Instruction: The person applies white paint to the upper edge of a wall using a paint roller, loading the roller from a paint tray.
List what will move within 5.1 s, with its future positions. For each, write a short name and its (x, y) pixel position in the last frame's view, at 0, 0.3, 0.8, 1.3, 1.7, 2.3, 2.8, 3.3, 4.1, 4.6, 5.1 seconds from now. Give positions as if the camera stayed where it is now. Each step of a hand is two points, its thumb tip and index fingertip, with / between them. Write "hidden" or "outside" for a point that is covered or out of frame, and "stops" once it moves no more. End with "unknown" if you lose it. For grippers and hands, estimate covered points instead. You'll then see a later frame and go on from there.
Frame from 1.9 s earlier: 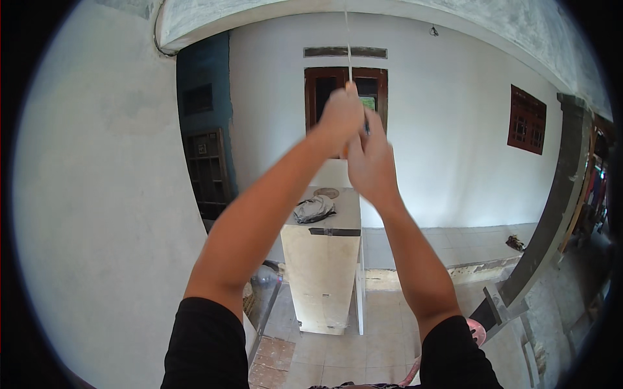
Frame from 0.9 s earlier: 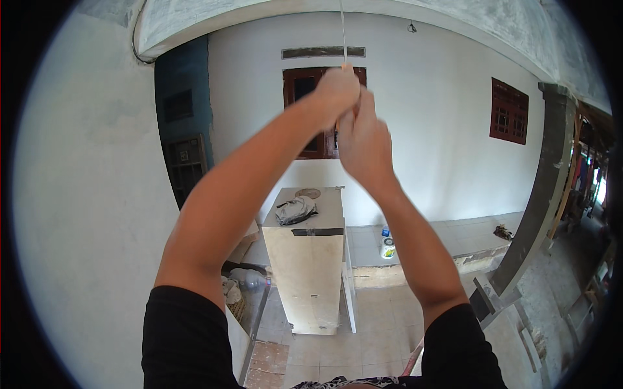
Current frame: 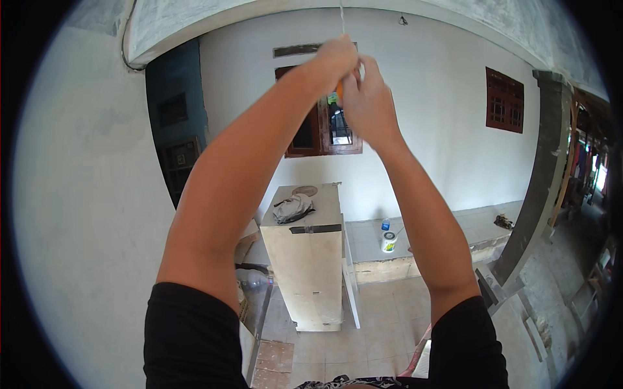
long paint roller with orange handle: (343, 23) (353, 36) (374, 29) (392, 67) (390, 44) (409, 59) (424, 71) (419, 82) (369, 90) (363, 169) (426, 252)
left hand: (349, 37)/(360, 67) (355, 53)/(367, 77) (374, 44)/(386, 67) (390, 85)/(398, 110) (388, 58)/(389, 81) (407, 72)/(410, 93) (423, 84)/(429, 105) (417, 100)/(424, 121) (368, 111)/(374, 133) (358, 205)/(361, 220) (405, 291)/(407, 295)
right hand: (345, 73)/(352, 63) (360, 89)/(365, 79) (382, 79)/(386, 69) (397, 127)/(401, 114) (397, 94)/(401, 83) (413, 112)/(419, 97) (434, 128)/(436, 110) (427, 146)/(430, 122) (375, 154)/(378, 132) (365, 239)/(366, 223) (407, 285)/(398, 286)

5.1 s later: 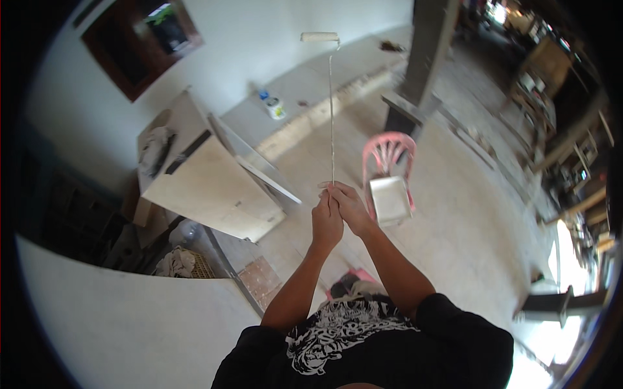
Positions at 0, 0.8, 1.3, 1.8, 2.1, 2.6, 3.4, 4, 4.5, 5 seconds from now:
long paint roller with orange handle: (332, 126) (405, 181) (398, 199) (394, 203) (396, 206) (397, 202) (401, 209) (399, 213) (402, 206) (406, 214)
left hand: (332, 194)/(337, 194) (401, 209)/(400, 203) (397, 219)/(397, 215) (393, 221)/(394, 219) (395, 224)/(396, 222) (396, 223)/(397, 219) (399, 231)/(401, 227) (395, 232)/(397, 230) (398, 220)/(400, 218) (403, 230)/(405, 231)
right hand: (330, 186)/(319, 190) (402, 199)/(395, 203) (395, 215)/(394, 217) (393, 214)/(394, 215) (396, 217)/(397, 218) (397, 213)/(398, 214) (402, 221)/(402, 223) (398, 225)/(399, 227) (398, 216)/(398, 218) (404, 228)/(405, 228)

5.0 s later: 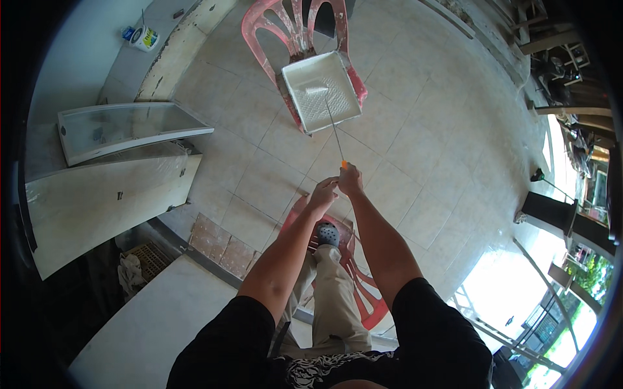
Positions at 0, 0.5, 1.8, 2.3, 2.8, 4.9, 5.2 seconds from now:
long paint roller with orange handle: (337, 138) (338, 165) hidden hidden hidden hidden hidden
left hand: (336, 181)/(342, 178) (334, 208)/(341, 205) unknown
right hand: (340, 167)/(343, 165) (337, 203)/(340, 200) unknown

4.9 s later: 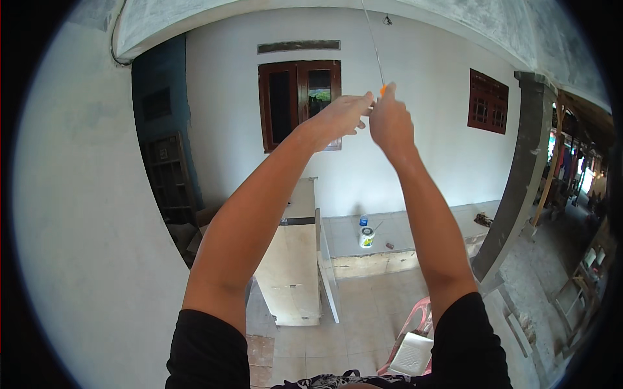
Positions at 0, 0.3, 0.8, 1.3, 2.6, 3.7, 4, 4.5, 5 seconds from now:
long paint roller with orange handle: (379, 62) (381, 73) (384, 64) (400, 46) (414, 78) (406, 59) (402, 41) (408, 47) (406, 67)
left hand: (371, 88)/(374, 101) (378, 108)/(381, 122) (379, 105)/(384, 107) (387, 70)/(387, 80) (410, 102)/(411, 113) (395, 82)/(399, 100) (394, 68)/(394, 77) (399, 70)/(399, 86) (416, 95)/(397, 104)
right hand: (376, 102)/(391, 89) (384, 120)/(398, 106) (381, 104)/(396, 97) (380, 85)/(401, 77) (400, 118)/(419, 108) (393, 99)/(414, 87) (387, 76)/(410, 61) (390, 88)/(413, 74) (395, 111)/(417, 93)

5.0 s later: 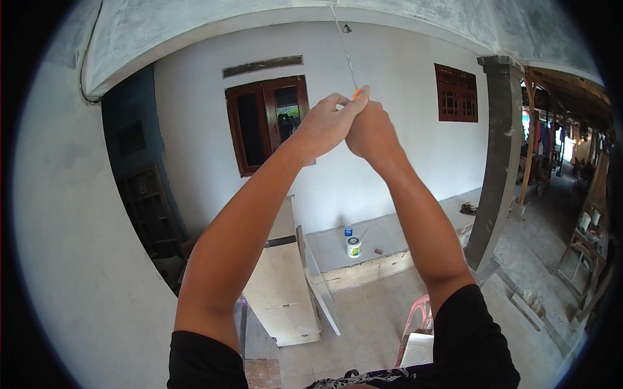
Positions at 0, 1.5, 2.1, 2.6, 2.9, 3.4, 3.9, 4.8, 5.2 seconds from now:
long paint roller with orange handle: (350, 68) (310, 62) (300, 58) (273, 66) (281, 76) (263, 68) (275, 51) (259, 85) (283, 118)
left hand: (361, 96)/(347, 109) (306, 102)/(309, 108) (293, 93)/(309, 102) (263, 113)/(282, 127) (290, 122)/(302, 129) (269, 98)/(283, 112) (286, 85)/(292, 102) (263, 117)/(277, 131) (289, 190)/(293, 197)
right hand: (345, 116)/(368, 93) (311, 109)/(332, 86) (308, 112)/(328, 86) (273, 123)/(297, 92) (287, 138)/(305, 95) (277, 150)/(291, 116) (272, 72)/(266, 83) (268, 122)/(255, 126) (294, 193)/(287, 184)

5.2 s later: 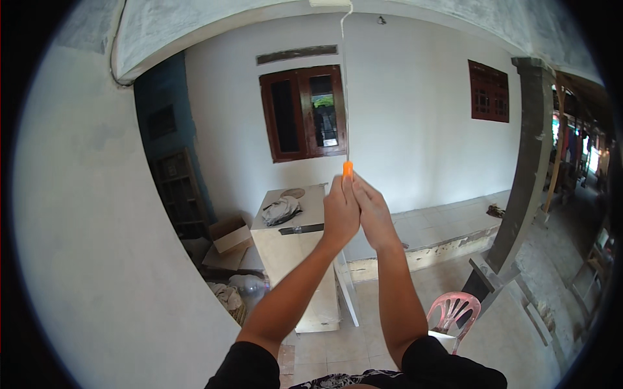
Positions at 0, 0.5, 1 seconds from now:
long paint roller with orange handle: (346, 109) (404, 125) (431, 82)
left hand: (349, 177)/(350, 185) (402, 209)/(398, 195) (441, 153)/(429, 128)
right hand: (355, 181)/(345, 172) (407, 182)/(396, 189) (431, 118)/(429, 127)

